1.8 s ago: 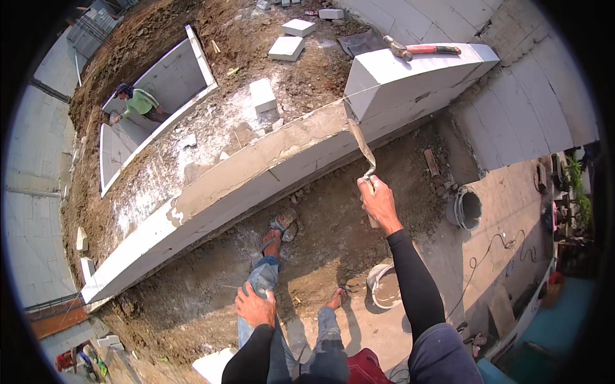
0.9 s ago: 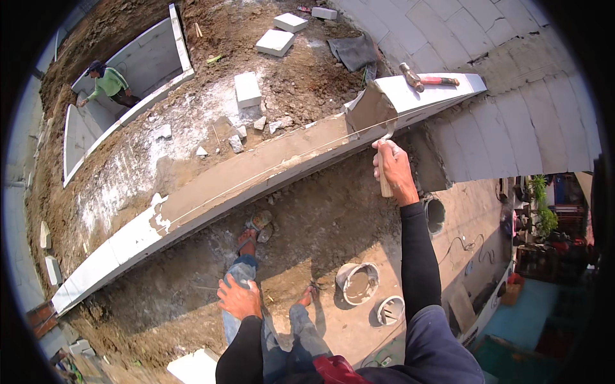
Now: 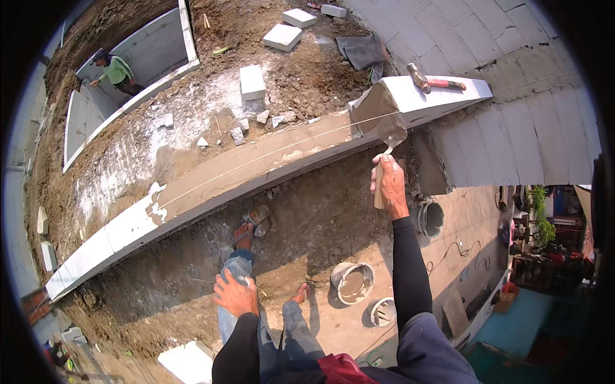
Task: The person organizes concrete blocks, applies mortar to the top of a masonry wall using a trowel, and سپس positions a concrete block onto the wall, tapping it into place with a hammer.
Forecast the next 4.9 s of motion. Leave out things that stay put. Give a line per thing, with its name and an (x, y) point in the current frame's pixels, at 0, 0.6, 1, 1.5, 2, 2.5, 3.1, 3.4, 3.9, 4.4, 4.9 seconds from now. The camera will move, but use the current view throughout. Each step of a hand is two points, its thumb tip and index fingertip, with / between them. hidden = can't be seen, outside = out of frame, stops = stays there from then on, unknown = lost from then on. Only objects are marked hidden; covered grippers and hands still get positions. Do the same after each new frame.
steel trowel with wooden handle: (388, 152) (368, 144) (377, 160) (396, 159) (390, 156) (380, 258) (349, 306) (349, 301) hidden hidden hidden
left hand: (245, 280)/(224, 271) (248, 282)/(226, 273) (245, 284)/(223, 275) (245, 285)/(223, 276) (245, 286)/(223, 278) (246, 289)/(226, 282) (234, 307)/(214, 295) (250, 325)/(229, 313) (261, 383)/(252, 382) outside outside
right hand: (385, 156)/(374, 163) (360, 147)/(363, 156) (366, 170)/(369, 172) (386, 168)/(389, 170) (384, 160)/(376, 165) (373, 269)/(374, 271) (349, 318)/(351, 311) (343, 315)/(353, 303) (361, 346)/(372, 330) (337, 339)/(347, 321) (264, 355)/(274, 338)

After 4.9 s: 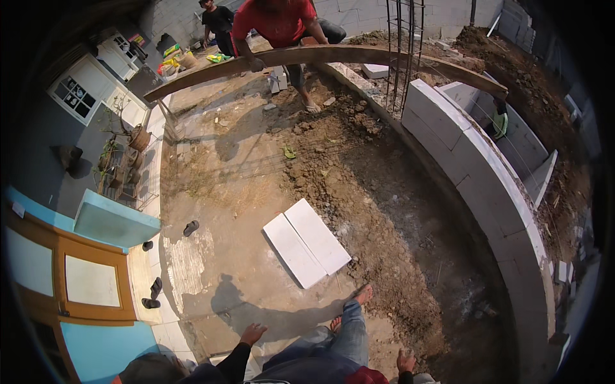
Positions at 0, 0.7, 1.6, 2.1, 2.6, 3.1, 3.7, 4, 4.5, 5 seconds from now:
long white concrete block: (294, 252) (294, 252) (294, 251) (298, 246) (301, 249) (332, 281) (494, 323) (565, 301) hidden hidden
left hand: (271, 325)/(264, 322) (263, 246)/(253, 243) (275, 224)/(265, 223) (287, 237)/(290, 221) (277, 244)/(292, 236) (288, 266)/(312, 252) (451, 286)/(492, 274) (538, 269)/(563, 257) unknown
right hand: (402, 349)/(415, 352) (326, 294)/(328, 304) (325, 292)/(324, 300) (299, 263)/(313, 253) (307, 267)/(311, 253) (335, 298)/(342, 281) (463, 360)/(503, 326) (534, 350)/(565, 311) unknown

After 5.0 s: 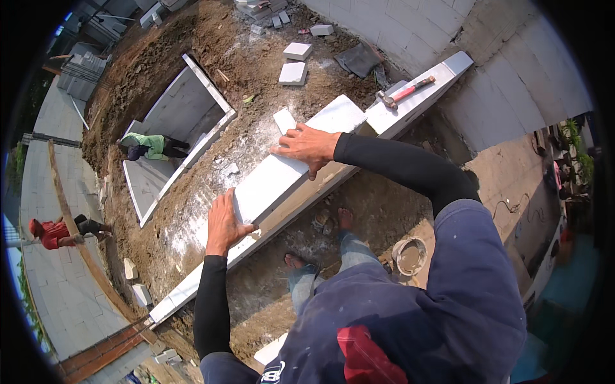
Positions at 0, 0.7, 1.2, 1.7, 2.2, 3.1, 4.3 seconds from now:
long white concrete block: (286, 168) (311, 170) (315, 172) stops
red-handled hammer: (405, 92) (405, 92) (405, 92) (405, 92) (410, 90) (408, 161) (342, 222)
left hand: (253, 230)/(231, 190) (279, 228)/(258, 191) (281, 226)/(264, 193) (280, 226)/(264, 194) (281, 227)/(264, 194) (289, 225)/(268, 185) (270, 236)/(260, 219)
right hand: (315, 178)/(272, 150) (330, 188)/(296, 162) (331, 189)/(299, 164) (327, 187)/(301, 166) (374, 106)/(370, 87) (406, 167)/(409, 167) (335, 228)/(332, 231)

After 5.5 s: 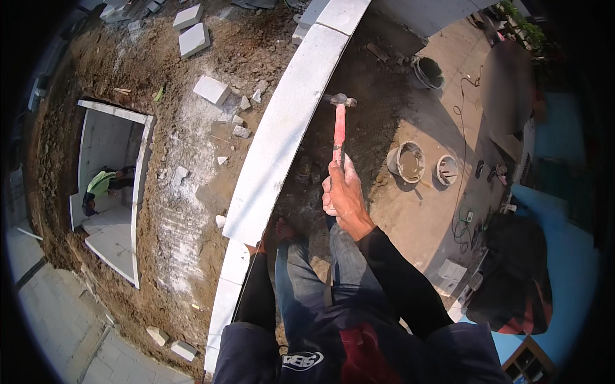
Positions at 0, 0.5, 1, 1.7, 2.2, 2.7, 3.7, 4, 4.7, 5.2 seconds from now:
long white concrete block: (281, 130) (273, 132) (272, 129) (263, 131) (276, 127) (264, 152) (254, 175) (252, 175) (248, 184) (245, 193)
red-handled hammer: (339, 134) (318, 124) (309, 108) (306, 107) (315, 94) (303, 91) (214, 232) (222, 221) (207, 224) (228, 206)
left hand: (250, 233)/(247, 230) (255, 225)/(245, 221) (250, 230)/(234, 228) (256, 222)/(231, 218) (257, 219)/(235, 215) (268, 206)/(218, 206) (267, 192)/(224, 195) (270, 191)/(227, 192) (271, 191)/(236, 204) (275, 195)/(245, 214)
right hand: (325, 162)/(328, 154) (341, 179)/(346, 145) (334, 160)/(336, 128) (334, 153)/(340, 122) (342, 148)/(347, 119) (349, 139)/(327, 106) (188, 279)/(188, 284) (192, 273)/(194, 277) (180, 267)/(181, 267) (204, 236)/(208, 243)

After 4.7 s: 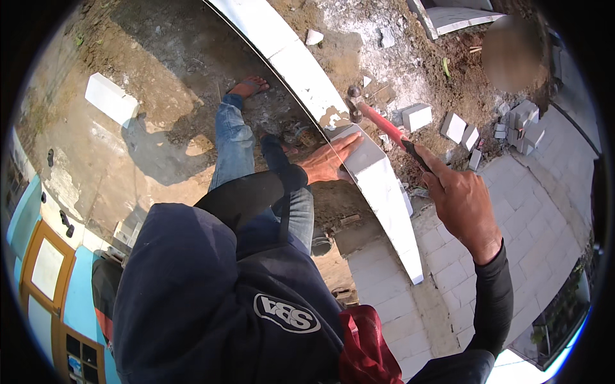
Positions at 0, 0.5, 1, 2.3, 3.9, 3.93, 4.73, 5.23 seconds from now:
long white concrete block: (375, 173) (376, 176) (365, 171) (385, 194) (385, 192) (384, 193) stops
red-handled hammer: (384, 126) (369, 135) (378, 123) (366, 238) (289, 194) (284, 186) (296, 119) (302, 210)
left hand: (354, 178)/(364, 141) (357, 190)/(358, 152) (339, 183)/(347, 144) (391, 192)/(391, 167) (392, 199)/(392, 171) (392, 199)/(393, 170) (391, 202)/(391, 173) (390, 194)/(392, 167)
right hand: (433, 180)/(424, 151) (400, 155)/(385, 134) (397, 170)/(404, 156) (359, 239)/(355, 224) (271, 210)/(262, 207) (266, 204)/(257, 202) (277, 137)/(273, 138) (287, 216)/(280, 211)

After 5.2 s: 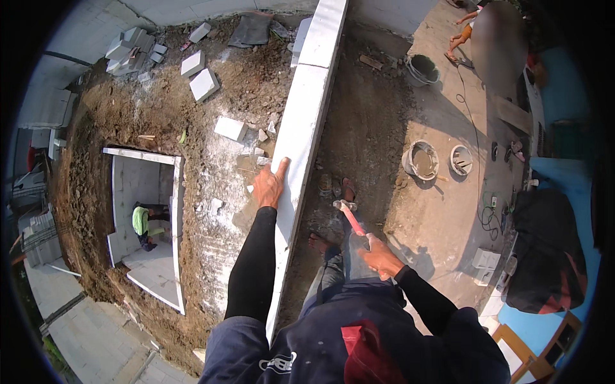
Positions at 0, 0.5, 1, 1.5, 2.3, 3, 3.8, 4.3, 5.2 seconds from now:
long white concrete block: (298, 149) (300, 149) (298, 148) (292, 152) (293, 159) (286, 152) (292, 150) (292, 151) (289, 161)
red-handled hammer: (355, 224) (318, 133) (308, 137) (351, 201) (296, 280) (323, 269) (298, 144) (309, 150) (321, 267)
left hand: (285, 161)/(271, 168) (289, 163)/(276, 170) (283, 163)/(272, 169) (283, 160)/(267, 166) (286, 156)/(272, 165) (275, 162)/(260, 166) (277, 165)/(264, 171) (279, 163)/(267, 169) (276, 245)/(269, 218)
right hand: (357, 250)/(367, 237) (337, 160)/(347, 157) (328, 167)/(338, 166) (364, 222)/(369, 221) (315, 284)/(317, 279) (341, 283)/(343, 283) (322, 177)/(331, 180) (329, 178)/(334, 188) (345, 273)/(345, 267)

